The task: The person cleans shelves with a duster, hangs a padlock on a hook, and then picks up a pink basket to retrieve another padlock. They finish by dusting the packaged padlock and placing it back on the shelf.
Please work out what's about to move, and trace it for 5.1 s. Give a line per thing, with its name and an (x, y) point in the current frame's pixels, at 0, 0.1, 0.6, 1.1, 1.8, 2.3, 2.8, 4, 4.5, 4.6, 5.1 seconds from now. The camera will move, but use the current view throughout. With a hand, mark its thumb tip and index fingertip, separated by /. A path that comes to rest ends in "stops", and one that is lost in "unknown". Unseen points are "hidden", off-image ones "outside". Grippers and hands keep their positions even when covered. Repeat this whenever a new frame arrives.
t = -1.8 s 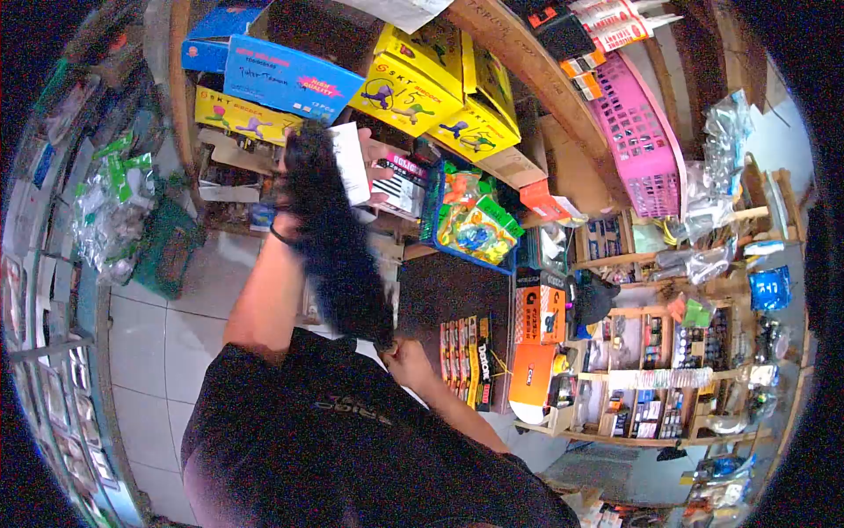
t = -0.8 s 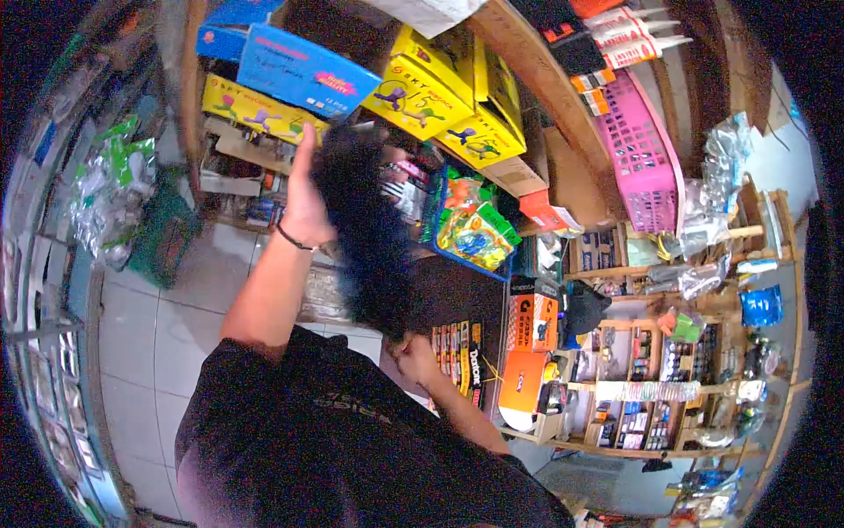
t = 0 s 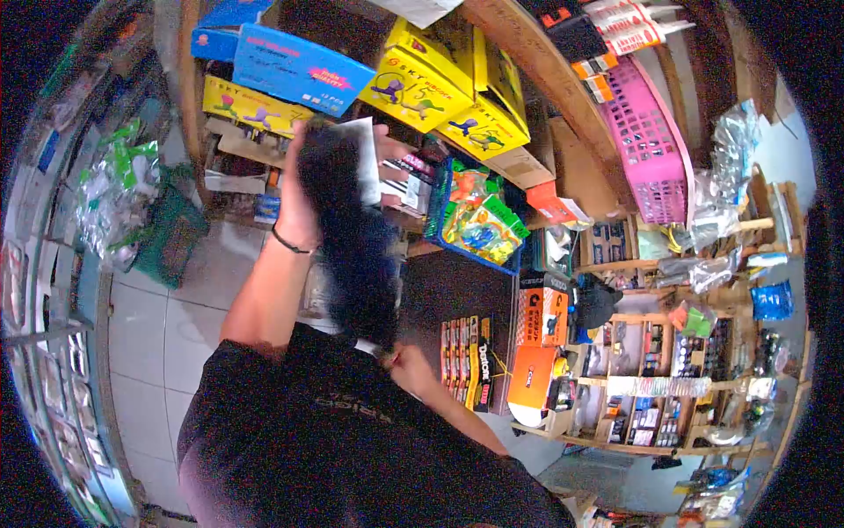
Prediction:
black feather duster with pink handle: (351, 240) (352, 240) (383, 145) (571, 103) (706, 176) (681, 183) (670, 178) (646, 151) (631, 159) (643, 167) (636, 149)
brass padlock on dark card with white back: (356, 161) (366, 164) (552, 72) (766, 233) (779, 264) (773, 263) (763, 241) hidden (741, 258) (765, 245) hidden
left hand: (300, 114)/(378, 112) (294, 122)/(387, 132) outside/(590, 55) unknown
right hand: (378, 355)/(391, 361) (382, 347)/(397, 364) (401, 306)/(402, 300) (521, 273)/(521, 287) (617, 251)/(621, 237) (595, 253)/(595, 242) (594, 256)/(581, 256) (572, 271)/(560, 277) (557, 275)/(548, 283) (559, 266)/(550, 282) (562, 278)/(556, 275)

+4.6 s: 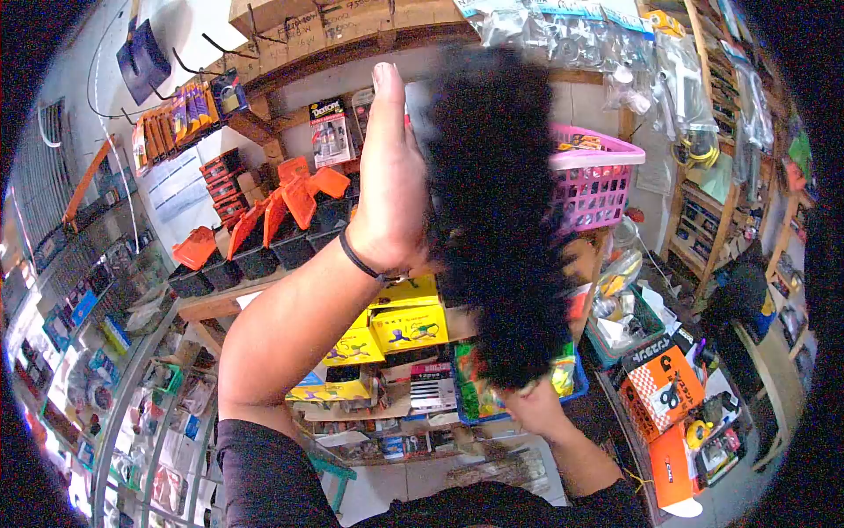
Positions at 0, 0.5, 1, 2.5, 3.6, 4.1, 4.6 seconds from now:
black feather duster with pink handle: (498, 218) (450, 233) (451, 233) (480, 182) (420, 207) (448, 208) (444, 222)
brass padlock on dark card with white back: (419, 112) hidden hidden (421, 133) hidden hidden (391, 179)
left hand: (372, 50)/(551, 81) (398, 61)/(536, 108) (387, 38)/(544, 81) (375, 53)/(489, 59) (376, 69)/(470, 66) (411, 65)/(485, 70) (330, 91)/(455, 88)
right hand: (491, 397)/(510, 412) (478, 412)/(487, 408) (486, 412)/(495, 409) (496, 364)/(502, 378) (469, 392)/(495, 402) (486, 400)/(510, 413) (471, 414)/(481, 415)

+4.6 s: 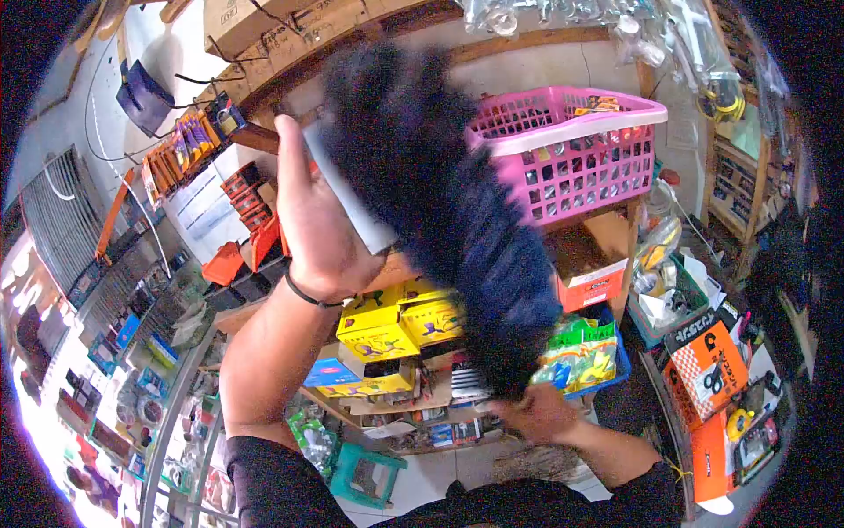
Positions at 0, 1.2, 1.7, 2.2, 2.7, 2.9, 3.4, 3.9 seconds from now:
black feather duster with pink handle: (455, 211) (320, 253) (329, 338) (412, 332) (379, 324) (383, 337) stops
brass padlock on dark card with white back: (350, 191) (194, 279) (206, 292) (247, 334) (264, 327) (250, 311) (206, 250) (184, 251)
left hand: (268, 117)/(402, 74) (168, 258)/(198, 233) (184, 291)/(216, 271) (222, 324)/(250, 309) (250, 303)/(272, 298) (234, 284)/(268, 273) (197, 238)/(210, 214) (180, 249)/(181, 208)
right hand: (494, 413)/(507, 412) (343, 377)/(372, 392) (366, 427)/(396, 426) (405, 396)/(415, 399) (357, 341)/(361, 318) (269, 349)/(251, 295) (230, 296)/(201, 212) (210, 284)/(165, 216)

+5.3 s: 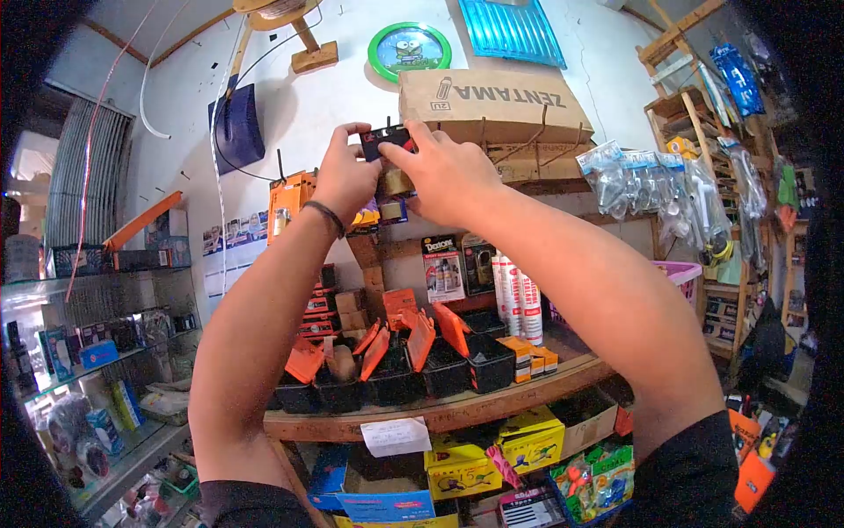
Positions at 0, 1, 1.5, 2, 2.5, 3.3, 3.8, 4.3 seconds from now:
brass padlock on dark card with white back: (392, 165) (392, 147) (388, 181) (386, 196) (384, 195) (389, 200) stops
left hand: (389, 161)/(371, 129) (390, 132)/(382, 114) (377, 173)/(380, 159) (364, 206)/(362, 187) (333, 227)/(329, 214) outside/(546, 520) outside outside
right hand: (418, 201)/(392, 148) (415, 172)/(406, 133) (414, 210)/(386, 163) (399, 210)/(386, 185) (399, 226)/(382, 186) outside/(487, 517) outside outside

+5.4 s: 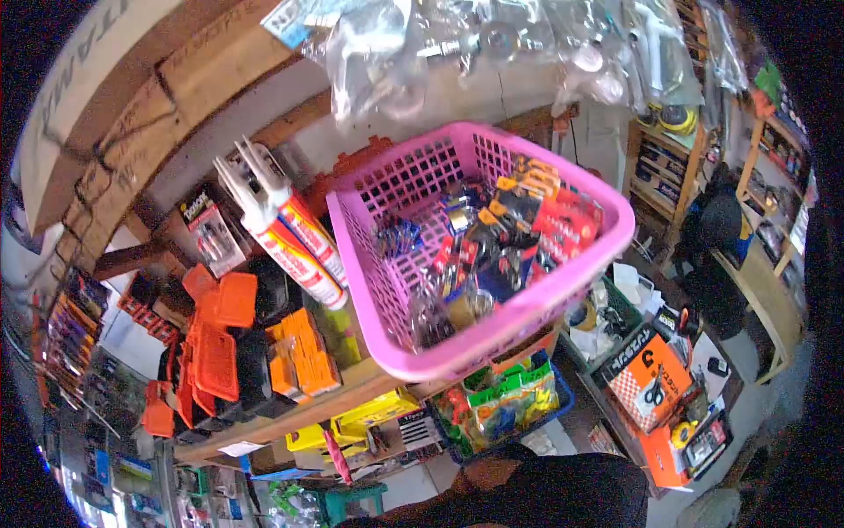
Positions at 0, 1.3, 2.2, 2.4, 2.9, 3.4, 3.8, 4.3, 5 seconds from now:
brass padlock on dark blue card: (483, 293) (483, 293) (483, 293) (483, 293) (483, 293) (478, 297) (503, 288) (498, 270) (486, 253)
left hand: (462, 471)/(471, 466) (449, 469)/(458, 459) (338, 483)/(400, 476) (419, 264)/(416, 253) (421, 238)/(434, 235) (424, 240)/(438, 240) (466, 303)/(469, 278) (462, 292)/(457, 289) (434, 269)/(431, 277)
right hand: (471, 468)/(471, 455) (529, 433)/(534, 430) (520, 433)/(506, 428) (573, 365)/(557, 363) (512, 272)/(506, 249) (511, 274)/(512, 274) (523, 246)/(512, 244) (532, 221)/(516, 217) (542, 206)/(520, 185)

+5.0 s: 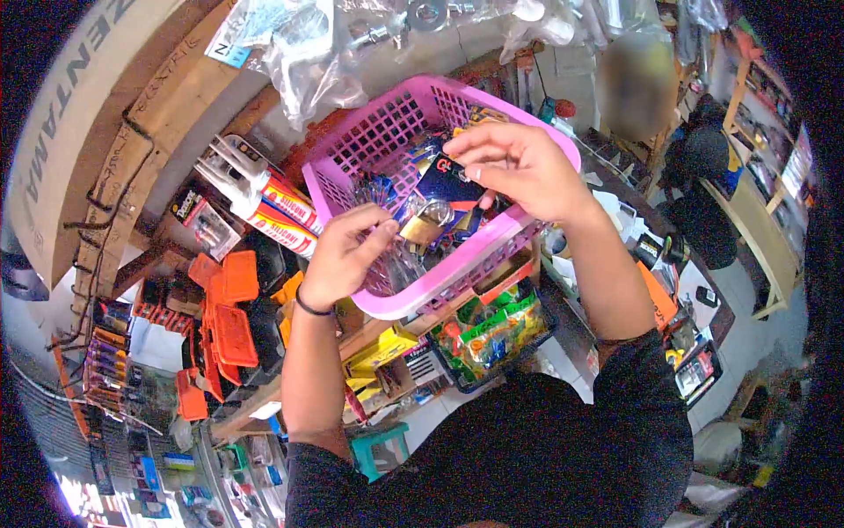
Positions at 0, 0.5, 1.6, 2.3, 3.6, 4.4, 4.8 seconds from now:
black feather duster with pink handle: (353, 401) (353, 401) (353, 401) (353, 401) (406, 470) (409, 433) (409, 440)
brass padlock on dark blue card: (437, 206) (404, 415) (435, 523) (437, 503) (369, 456) (379, 453) (362, 442)
left hand: (391, 228)/(391, 234) (370, 459)/(366, 457) (421, 524)/(437, 521) (430, 515)/(436, 504) (355, 474)/(359, 456) (347, 462)/(350, 438) (344, 468)/(346, 447)
right hand: (472, 166)/(451, 150) (432, 426)/(413, 412) (425, 522)/(413, 520) (434, 506)/(429, 500) (455, 464)/(469, 456) (472, 448)/(484, 441) (471, 447)/(475, 437)

